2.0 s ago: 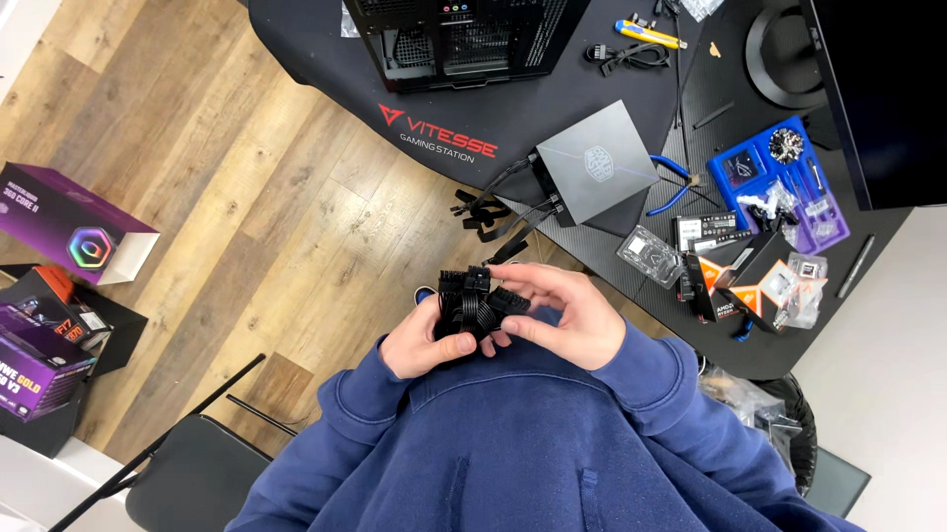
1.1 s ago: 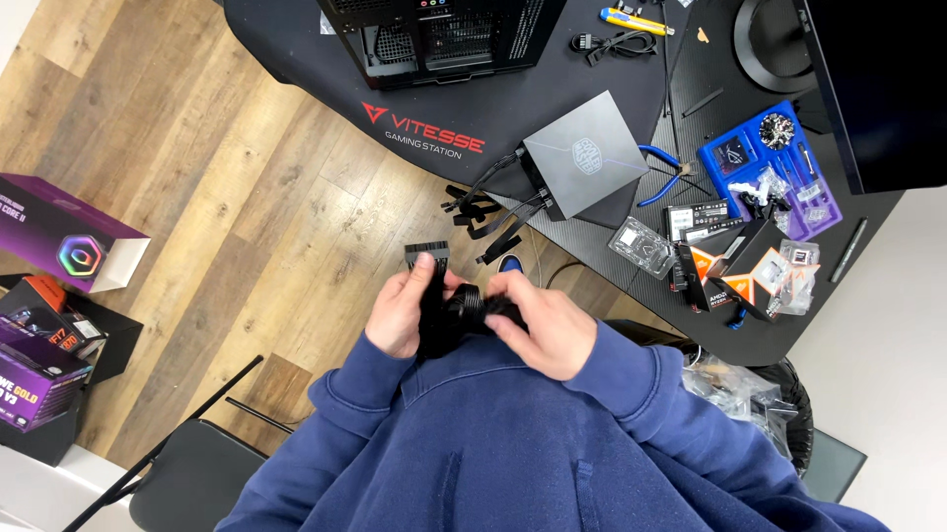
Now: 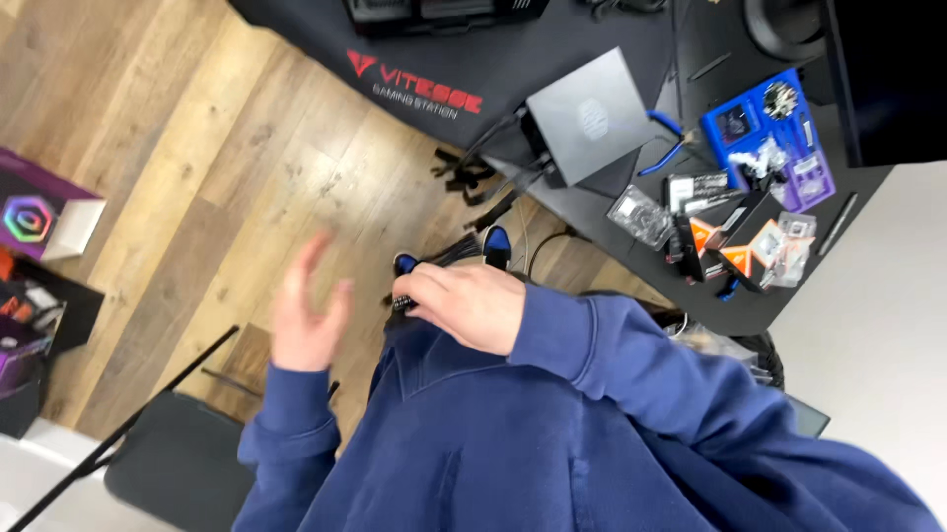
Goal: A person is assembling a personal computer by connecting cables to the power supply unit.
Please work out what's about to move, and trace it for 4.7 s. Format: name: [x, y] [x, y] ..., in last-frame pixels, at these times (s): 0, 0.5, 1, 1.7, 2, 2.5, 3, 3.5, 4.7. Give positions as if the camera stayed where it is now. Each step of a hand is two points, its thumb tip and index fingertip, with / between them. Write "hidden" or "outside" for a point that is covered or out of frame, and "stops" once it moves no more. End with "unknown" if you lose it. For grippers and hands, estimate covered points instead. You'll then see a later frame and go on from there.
black 24-pin motherboard power cable: [429, 273] [440, 295] [481, 272] [477, 274] [480, 278] [485, 291] [497, 268] [482, 279] [543, 258]
left hand: [354, 276]/[331, 242] [457, 323]/[464, 309] [480, 284]/[472, 311] [486, 290]/[466, 318] [478, 290]/[476, 309] [483, 279]/[499, 275] [490, 286]/[500, 278] [486, 261]/[503, 278] [479, 290]/[490, 288]
right hand: [415, 309]/[403, 291] [446, 312]/[425, 294] [483, 289]/[477, 243] [484, 299]/[479, 253] [485, 298]/[476, 256] [475, 308]/[469, 265] [549, 264]/[508, 241] [492, 290]/[488, 277] [571, 287]/[570, 268]

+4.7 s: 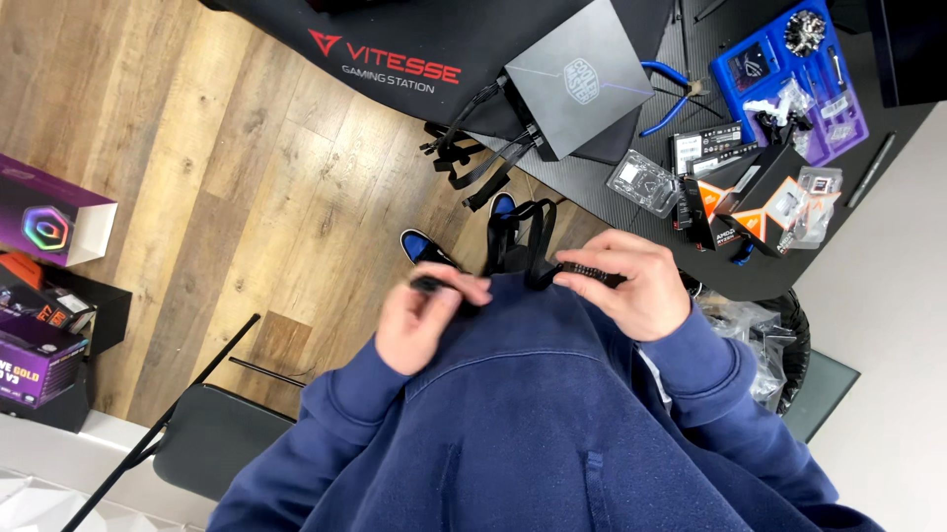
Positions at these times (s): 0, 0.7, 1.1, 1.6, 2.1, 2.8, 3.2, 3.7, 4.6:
gray and black power supply unit: [579, 78] [579, 78] [575, 80] [566, 103] [562, 103] [562, 109] [566, 108] [544, 37] [470, 95]
black 24-pin motherboard power cable: [525, 251] [437, 245] [402, 248] [373, 248] [356, 260] [339, 256] [334, 238] [342, 230] [470, 170]
left hand: [460, 290]/[473, 286] [447, 262]/[443, 271] [402, 266]/[401, 274] [378, 268]/[375, 277] [356, 280]/[354, 287] [336, 282]/[333, 289] [338, 255]/[335, 279] [353, 249]/[356, 260] [476, 176]/[483, 183]
right hand: [557, 280]/[555, 261] [577, 188]/[602, 152] [601, 100]/[645, 74] [575, 129]/[617, 141] [563, 132]/[614, 146] [554, 150]/[530, 175] [545, 114]/[544, 147] [500, 24]/[588, 65] [490, 121]/[457, 50]

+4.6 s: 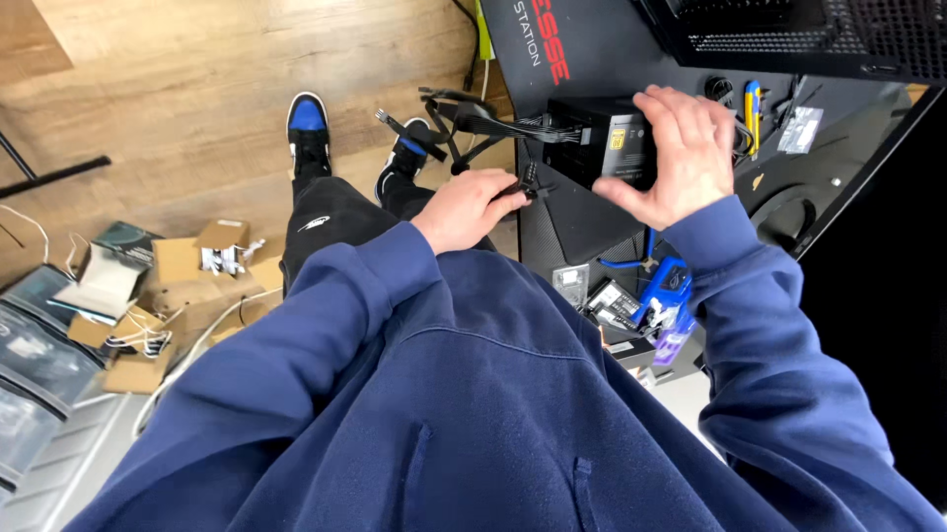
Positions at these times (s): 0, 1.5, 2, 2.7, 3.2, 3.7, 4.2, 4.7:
black 24-pin motherboard power cable: [521, 183] [542, 157] [543, 158] [545, 159] [545, 160] [547, 163] [542, 150] [544, 147]
left hand: [525, 198]/[515, 203] [536, 172]/[545, 159] [537, 161]/[542, 157] [535, 160]/[543, 151] [538, 158]/[540, 154] [536, 163]/[542, 155] [554, 161]/[551, 159] [560, 159]/[547, 162]
right hand: [600, 185]/[642, 101] [593, 192]/[629, 112] stops

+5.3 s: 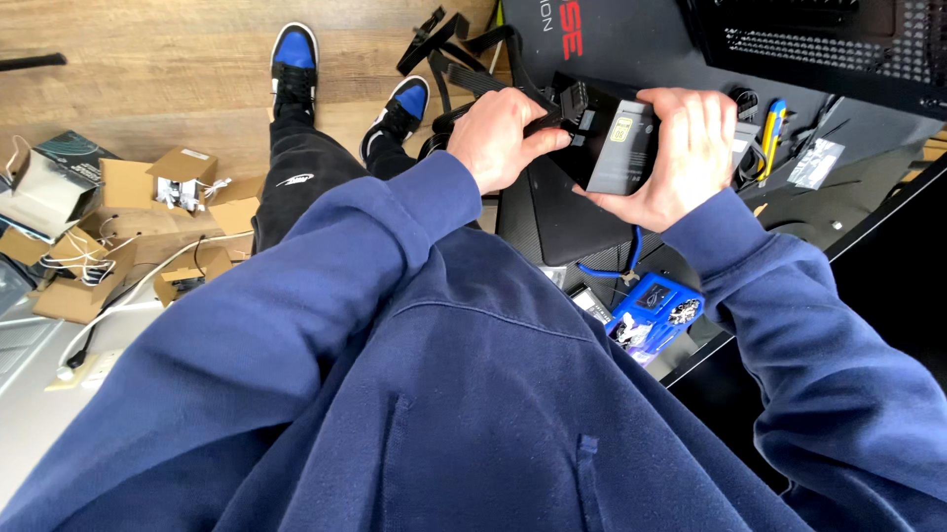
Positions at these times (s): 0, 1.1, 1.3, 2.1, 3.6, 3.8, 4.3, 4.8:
gray and black power supply unit: [608, 139] [622, 139] [618, 138] [613, 132] [614, 133] [611, 131] [618, 228] [536, 478]
black 24-pin motherboard power cable: [540, 123] [503, 132] [468, 141] [496, 105] [490, 89] [490, 75] [482, 192] [367, 326]
left hand: [566, 135]/[536, 146] [496, 143]/[486, 131] [510, 217]/[508, 186] [533, 129]/[534, 131] [532, 120]/[527, 136] [533, 118]/[521, 137] [495, 254]/[497, 259] [379, 413]/[336, 424]
right hand: [575, 183]/[645, 98] [593, 181]/[660, 97] [596, 185]/[658, 94] [586, 176]/[658, 96] [588, 175]/[657, 97] [588, 175]/[657, 97] [633, 273]/[670, 152] [584, 499]/[524, 326]

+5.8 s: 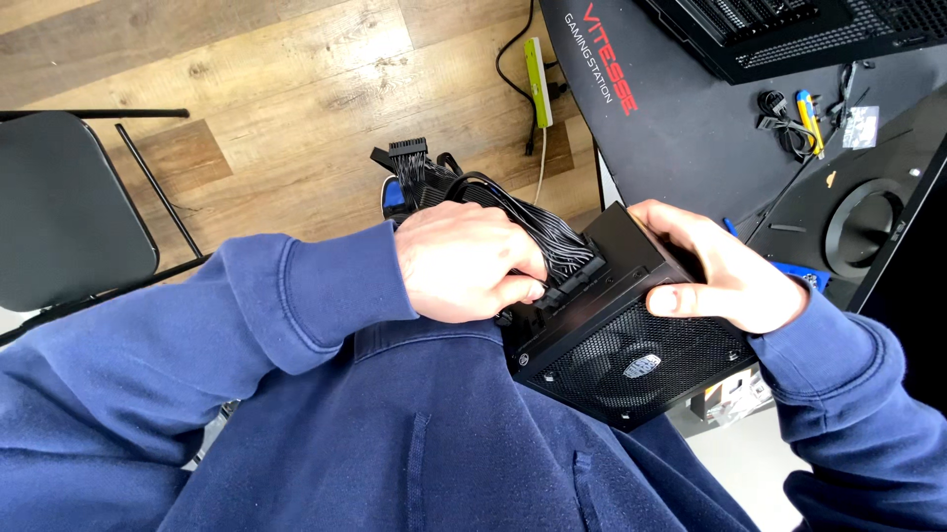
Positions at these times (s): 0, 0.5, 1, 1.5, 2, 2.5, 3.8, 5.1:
gray and black power supply unit: [624, 322] [606, 325] [652, 301] [741, 192] [758, 150] [743, 169] [743, 183] [743, 183]
black 24-pin motherboard power cable: [511, 211] [495, 212] [566, 184] [622, 198] [629, 168] [628, 191] [620, 196] [620, 196]
coiled black PCIe power cable: hidden hidden hidden hidden hidden hidden [749, 203] [598, 201]
left hand: [532, 288]/[506, 296] [524, 297]/[506, 309] [535, 266]/[541, 219] [560, 223]/[574, 199] [566, 196]/[566, 171] [558, 215]/[562, 196] [723, 174]/[744, 142] [558, 223]/[566, 230]
right hand: [651, 300]/[608, 251] [622, 306]/[604, 256] [623, 337]/[641, 219] [686, 246]/[717, 192] [701, 204]/[708, 170] [696, 213]/[702, 186] [774, 211]/[751, 205] [587, 279]/[552, 260]

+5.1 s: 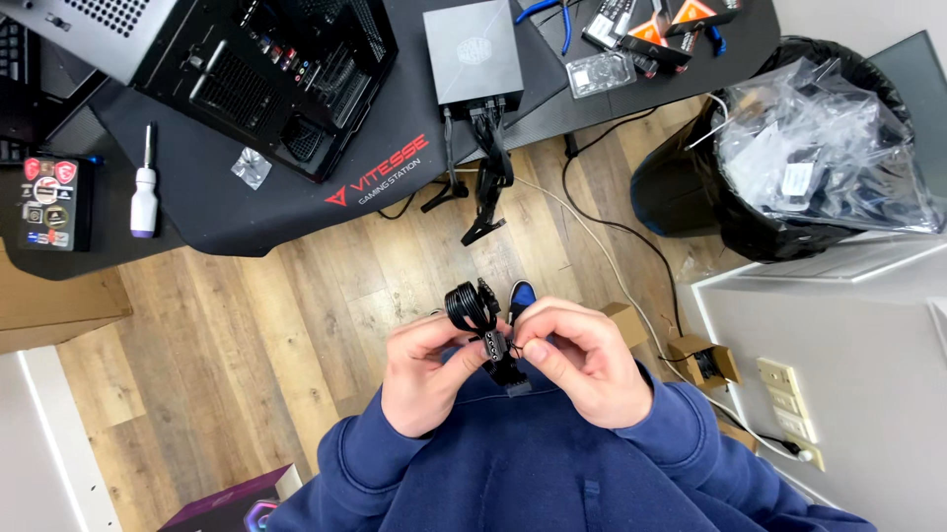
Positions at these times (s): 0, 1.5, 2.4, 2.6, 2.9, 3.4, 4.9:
coiled black PCIe power cable: [481, 322] [501, 323] [468, 320] [482, 321] [498, 344] [484, 320] [494, 314]
left hand: [496, 345]/[502, 333] [508, 352]/[498, 343] [481, 335]/[473, 332] [486, 335]/[479, 331] [491, 334]/[490, 325] [504, 330]/[483, 335] [502, 322]/[500, 315]
right hand: [528, 347]/[519, 355] [511, 363]/[522, 338] [515, 331]/[505, 324] [505, 349]/[505, 340] [514, 338]/[510, 356] [518, 334]/[513, 340] [522, 319]/[507, 327]

